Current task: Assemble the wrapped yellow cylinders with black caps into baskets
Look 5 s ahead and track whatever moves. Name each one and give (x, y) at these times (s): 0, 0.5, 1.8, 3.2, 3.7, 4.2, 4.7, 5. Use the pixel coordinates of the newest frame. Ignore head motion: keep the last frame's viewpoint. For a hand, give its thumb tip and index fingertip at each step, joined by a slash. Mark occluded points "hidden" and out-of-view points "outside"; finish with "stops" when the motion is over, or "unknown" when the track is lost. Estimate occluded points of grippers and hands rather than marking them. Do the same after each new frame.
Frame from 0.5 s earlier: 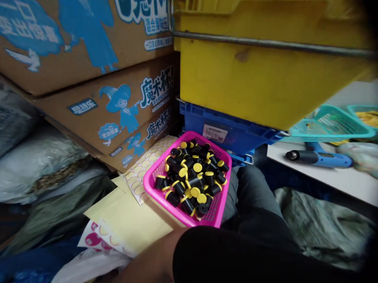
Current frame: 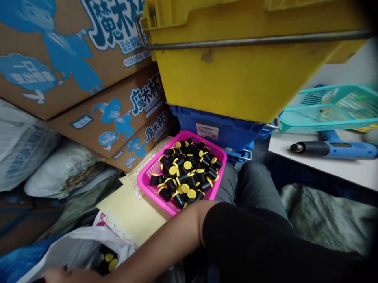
pink plastic basket: (182, 173) (182, 173) (267, 201) (286, 201) stops
bunch of yellow printed sleeves: hidden hidden hidden hidden (286, 221) (277, 218) (301, 207) (286, 194)

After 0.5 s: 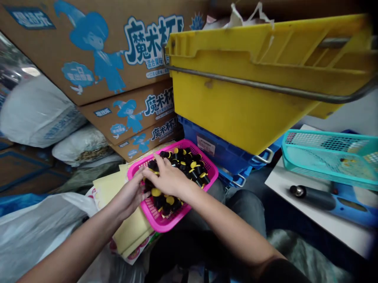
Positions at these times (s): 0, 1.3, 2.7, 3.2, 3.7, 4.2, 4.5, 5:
pink plastic basket: (174, 184) (240, 233) (251, 237) stops
bunch of yellow printed sleeves: hidden hidden hidden (256, 262) (248, 256) (272, 252) (255, 231) (232, 227)
yellow printed sleeve: hidden hidden hidden hidden hidden hidden (252, 216) (227, 206)
left hand: (152, 166)/(154, 167) (226, 211)/(217, 198) outside/(258, 282) (249, 281)/(252, 277) (247, 281)/(245, 274) (262, 269)/(262, 275) (260, 228)/(251, 208) (225, 203)/(229, 204)
right hand: (140, 169)/(152, 155) outside (266, 279)/(263, 272) (260, 268)/(266, 273) (262, 267)/(257, 266) (284, 265)/(285, 267) (261, 229)/(257, 230) (243, 229)/(239, 215)

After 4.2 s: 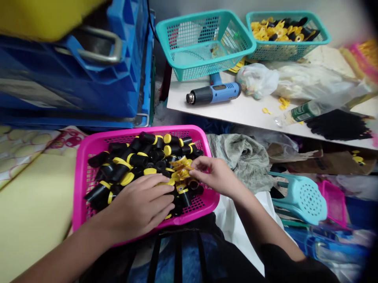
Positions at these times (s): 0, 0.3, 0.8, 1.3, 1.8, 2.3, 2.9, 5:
pink plastic basket: (145, 181) (145, 181) (145, 181) (145, 181) (145, 181) (145, 181) (145, 181) (153, 172)
teal plastic basket: (205, 43) (205, 43) (205, 43) (205, 43) (205, 43) (205, 43) (205, 43) (206, 29)
bunch of yellow printed sleeves: (180, 171) (150, 175) (134, 188) (135, 195) stops
yellow printed sleeve: hidden (149, 161) (118, 177) (146, 177) (149, 176) (136, 172) (142, 178) (215, 168)
black cylinder with yellow cap: hidden hidden hidden hidden hidden (173, 148) (161, 169) (216, 168)
left hand: (169, 202)/(173, 204) (147, 172)/(140, 153) (92, 180)/(94, 177) (120, 175)/(121, 157) (144, 178)/(135, 160) (122, 169)/(124, 165) (125, 172)/(131, 171) (81, 182)/(84, 170)
right hand: (189, 173)/(191, 174) (153, 169)/(155, 170) (144, 181)/(137, 168) (128, 182)/(142, 183) (145, 174)/(140, 166) (170, 154)/(163, 143) (158, 171)/(157, 160) (213, 51)/(217, 47)

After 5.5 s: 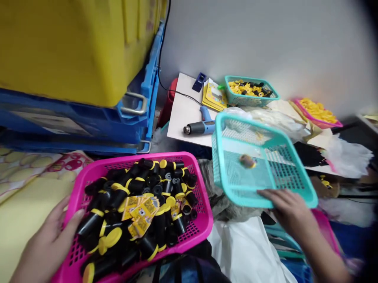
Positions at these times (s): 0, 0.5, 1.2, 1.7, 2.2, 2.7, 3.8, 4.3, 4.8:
pink plastic basket: (147, 205) (142, 216) (148, 214) stops
teal plastic basket: (261, 163) (223, 182) (223, 187) stops
yellow printed sleeve: hidden hidden hidden hidden (141, 210) (141, 199) (107, 202) (124, 205) (130, 218)
black cylinder with yellow cap: hidden hidden hidden hidden hidden hidden (151, 175) (146, 194) (144, 211)
right hand: (267, 200)/(253, 191) (220, 207)/(213, 204) (166, 195)/(163, 193) (158, 188)/(154, 193) (143, 210)/(140, 195) (147, 205)/(151, 197) (144, 178)/(139, 163) (146, 206)/(142, 188) (152, 200)/(133, 194)

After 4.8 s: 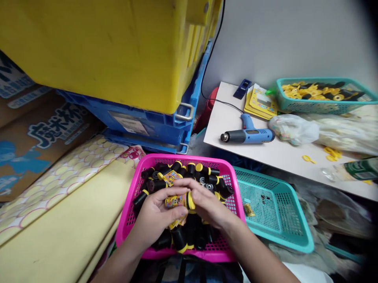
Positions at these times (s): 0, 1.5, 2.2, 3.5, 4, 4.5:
yellow printed sleeve: (175, 202) (254, 187) stops
black cylinder with yellow cap: (185, 200) (254, 187) stops
yellow printed sleeve: (172, 178) (170, 176) (178, 184) (177, 193) (176, 200) (177, 205)
black cylinder with yellow cap: hidden hidden hidden (191, 192) (191, 202) (185, 205)
left hand: (188, 208)/(185, 193) (171, 175)/(166, 176) (179, 185)/(170, 176) (179, 190)/(176, 186) (187, 208)/(184, 193) (189, 214)/(186, 199)
right hand: (193, 192)/(177, 184) (188, 184)/(186, 181) (201, 176)/(199, 171) (190, 202)/(181, 185) (197, 192)/(181, 182) (190, 202)/(180, 194)

